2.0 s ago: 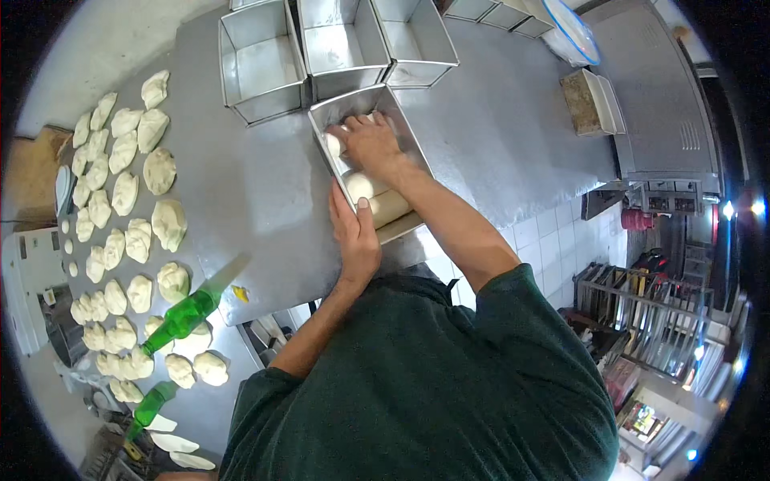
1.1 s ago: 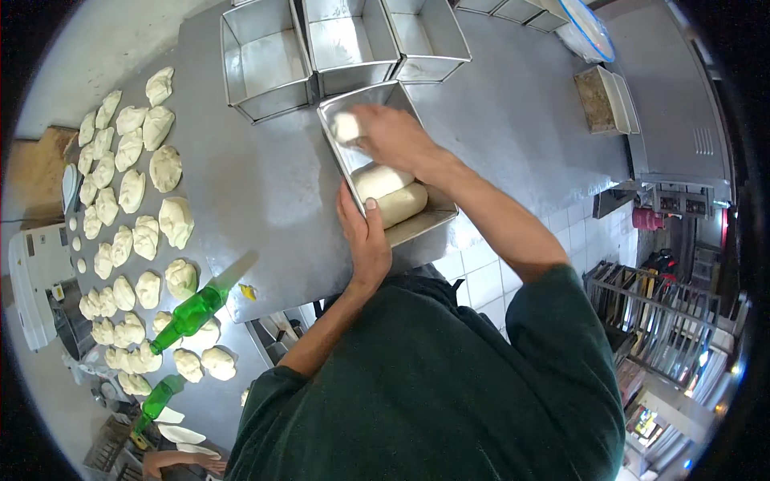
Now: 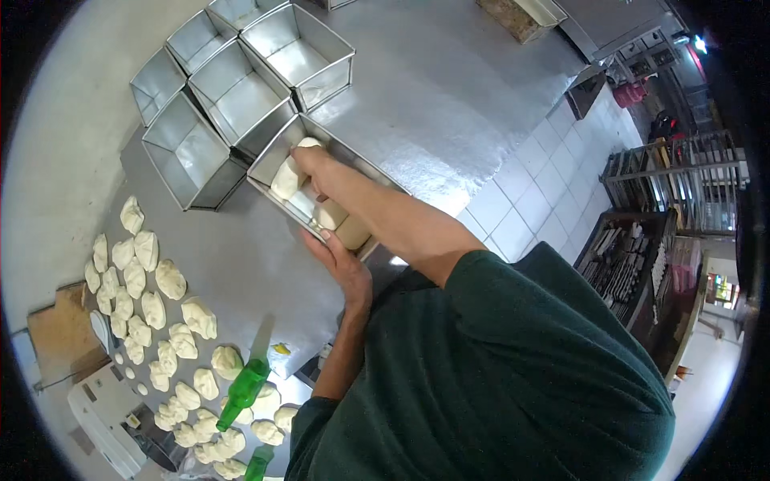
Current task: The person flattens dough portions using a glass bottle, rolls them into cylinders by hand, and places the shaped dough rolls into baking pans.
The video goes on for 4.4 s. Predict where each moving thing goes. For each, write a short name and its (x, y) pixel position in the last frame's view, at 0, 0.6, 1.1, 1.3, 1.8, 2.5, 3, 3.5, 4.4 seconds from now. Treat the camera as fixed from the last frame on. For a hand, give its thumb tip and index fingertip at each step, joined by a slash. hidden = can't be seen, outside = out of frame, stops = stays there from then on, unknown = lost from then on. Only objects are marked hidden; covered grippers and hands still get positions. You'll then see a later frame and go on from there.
rolled dough cylinder: (295, 168) (296, 163) (302, 166) (301, 165) (304, 151) hidden hidden hidden hidden
green glass bottle: (244, 390) (244, 390) (244, 390) (244, 390) (244, 390) (244, 390) (244, 390) (244, 390) (234, 359)
white dough portion: hidden hidden (337, 437) (337, 437) (337, 437) (337, 437) (327, 425) outside (376, 439)
left hand: (327, 235)/(309, 221) (328, 230)/(309, 217) (329, 230)/(308, 222) (330, 224)/(311, 217) (334, 213)/(311, 207) (344, 356)/(331, 351) (386, 433)/(380, 426) (391, 469)/(382, 462) (350, 447)/(346, 453)
right hand: (294, 149)/(300, 163) (305, 146)/(299, 145) (313, 181)/(306, 175) (297, 167)/(285, 158) (335, 169)/(335, 162) (282, 281)/(288, 285) (339, 413)/(319, 420) outside (229, 328)/(224, 333)

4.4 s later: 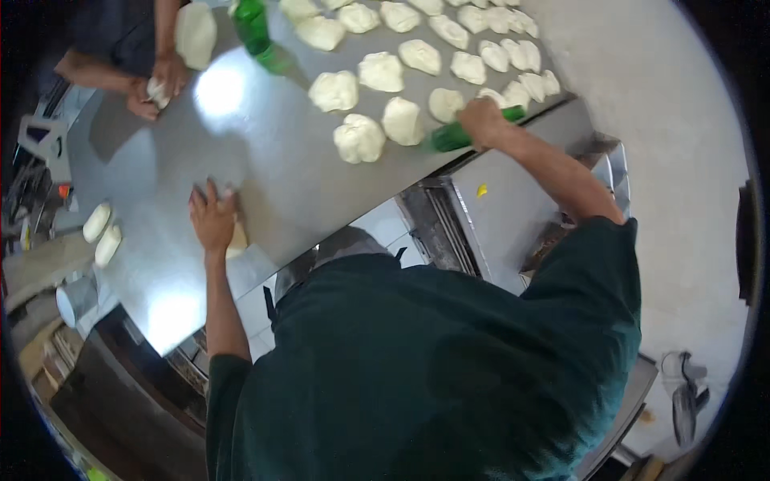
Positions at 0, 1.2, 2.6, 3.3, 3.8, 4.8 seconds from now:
green glass bottle: (469, 131) (208, 162) (202, 191) (189, 148) (226, 233) (194, 178)
white dough portion: (231, 231) (216, 207) stops
left hand: (226, 190)/(209, 178) (168, 174)/(164, 179) (188, 184)/(188, 180) (177, 152)/(181, 155) (221, 240)/(217, 231) (192, 186)/(192, 177)
right hand: (482, 138)/(477, 128) (205, 137)/(232, 141) (217, 160)/(223, 152) (204, 130)/(222, 131) (236, 230)/(242, 198) (214, 166)/(218, 161)

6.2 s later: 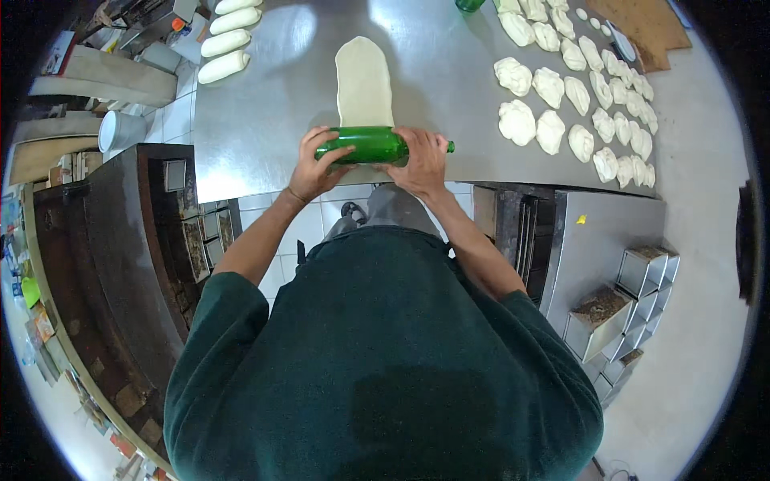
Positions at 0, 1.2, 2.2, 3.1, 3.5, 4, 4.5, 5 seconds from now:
green glass bottle: (373, 146) (366, 39) (293, 157) (230, 187) (272, 155) (298, 86) (303, 118) (293, 159)
white dough portion: (516, 123) (516, 123) (405, 51) (285, 133) (277, 114) stops
left hand: (349, 157)/(349, 137) (338, 41)/(334, 35) (291, 210)/(283, 175) (215, 234)/(212, 198) (244, 188)/(253, 148) (265, 58)/(264, 69) (284, 100)/(279, 88) (275, 165)/(274, 147)
right hand: (375, 158)/(394, 123) (375, 9)/(387, 42) (415, 53)/(414, 18) (276, 135)/(279, 104) (274, 174)/(275, 136) (299, 78)/(332, 81) (298, 114)/(330, 110) (296, 162)/(311, 136)

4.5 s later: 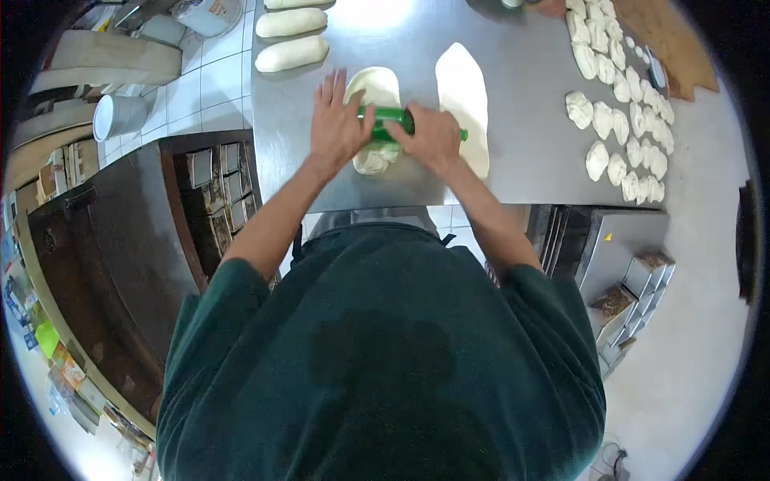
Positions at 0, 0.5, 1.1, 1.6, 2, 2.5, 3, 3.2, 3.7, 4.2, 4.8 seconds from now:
green glass bottle: (390, 125) (386, 179) (388, 102) (393, 62) (392, 42) (396, 125) (386, 178) (399, 188) (590, 180) (600, 167) (605, 168)
white dough portion: (374, 118) (374, 118) (374, 118) (374, 118) (374, 118) (374, 118) (374, 118) (374, 118) (358, 120) (346, 120) (373, 116)
left hand: (369, 102)/(362, 86) (362, 176)/(367, 160) (361, 83)/(362, 80) (373, 52)/(370, 48) (363, 29)/(356, 34) (381, 112)/(372, 101) (350, 181)/(361, 147) (366, 185)/(378, 156) (372, 186)/(382, 167) (335, 203)/(332, 179) (357, 179)/(360, 164)
right hand: (386, 120)/(413, 116) (389, 177)/(408, 152) (383, 87)/(390, 84) (385, 48)/(392, 51) (384, 9)/(398, 26) (395, 122)/(421, 117) (406, 187)/(420, 164) (435, 210)/(437, 169) (594, 204)/(598, 181) (607, 180)/(614, 176) (379, 184)/(381, 166)

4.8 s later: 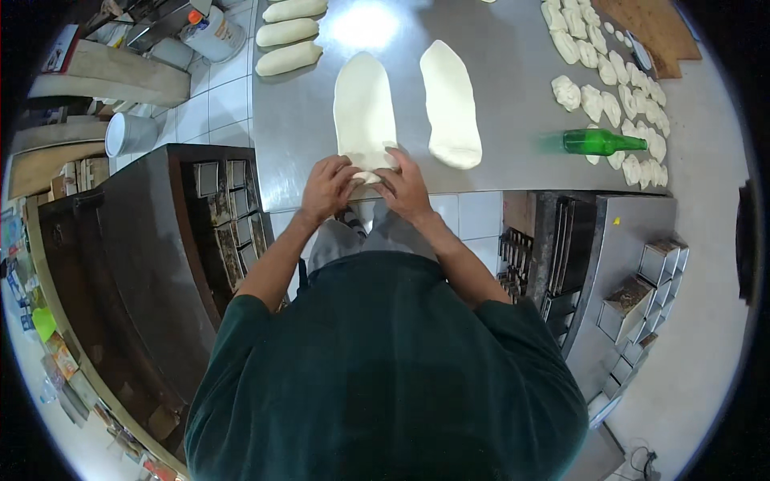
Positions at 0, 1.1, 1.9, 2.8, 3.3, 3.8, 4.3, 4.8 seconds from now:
white dough portion: (450, 105) (450, 105) (450, 105) (450, 105) (445, 107) (435, 98) (440, 101) (438, 82)
white dough portion: (365, 118) (362, 85) (361, 49) (292, 95) stops
left hand: (354, 183)/(355, 167) (357, 112)/(352, 87) (345, 42)/(352, 35) (268, 87)/(255, 77) (426, 176)/(432, 161) (434, 153)/(429, 144) (437, 144)/(431, 128) (427, 94)/(408, 73)
right hand: (375, 185)/(375, 166) (371, 111)/(381, 87) (376, 39)/(375, 28) (323, 82)/(316, 80) (456, 174)/(461, 159) (440, 143)/(446, 138) (452, 141)/(456, 127) (453, 91)/(462, 71)

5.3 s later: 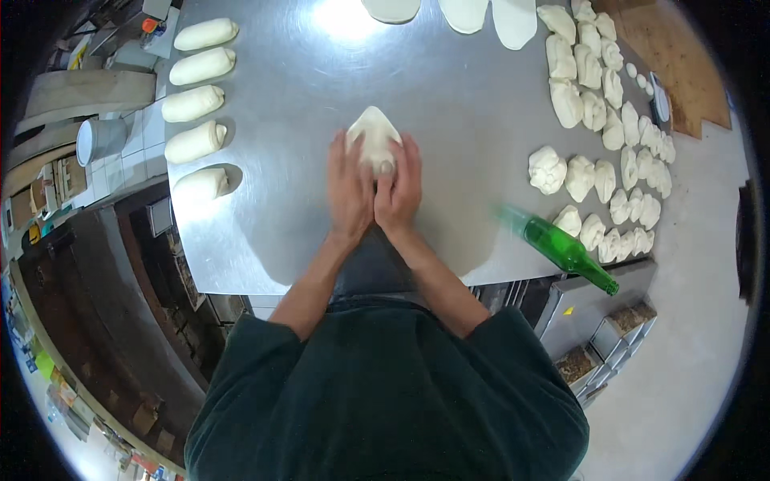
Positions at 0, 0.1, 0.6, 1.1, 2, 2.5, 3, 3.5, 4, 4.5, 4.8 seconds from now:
white dough portion: (374, 144) (375, 123) (366, 115) (374, 88) (376, 139) (236, 318) (207, 321) (234, 255) (440, 313) (500, 333) (519, 310)
white dough portion: (200, 186) (200, 186) (200, 186) (200, 186) (200, 186) (196, 188) (217, 164) (381, 304) (490, 434) (566, 371) (554, 357)
left hand: (362, 156)/(352, 130) (357, 111)/(349, 89) (332, 100)/(334, 77) (352, 77)/(362, 65) (277, 173)/(261, 125) (209, 316)/(209, 301) (187, 317)/(191, 303) (215, 242)/(231, 228) (469, 320)/(480, 323) (537, 331)/(537, 337) (558, 309)/(554, 316)
right hand: (390, 157)/(398, 134) (393, 114)/(398, 93) (405, 98)/(397, 86) (390, 78)/(382, 74) (354, 172)/(364, 120) (212, 196)/(198, 171) (203, 177)/(206, 151) (393, 296)/(365, 289) (502, 438)/(503, 423) (570, 369)/(568, 364) (561, 352)/(558, 344)

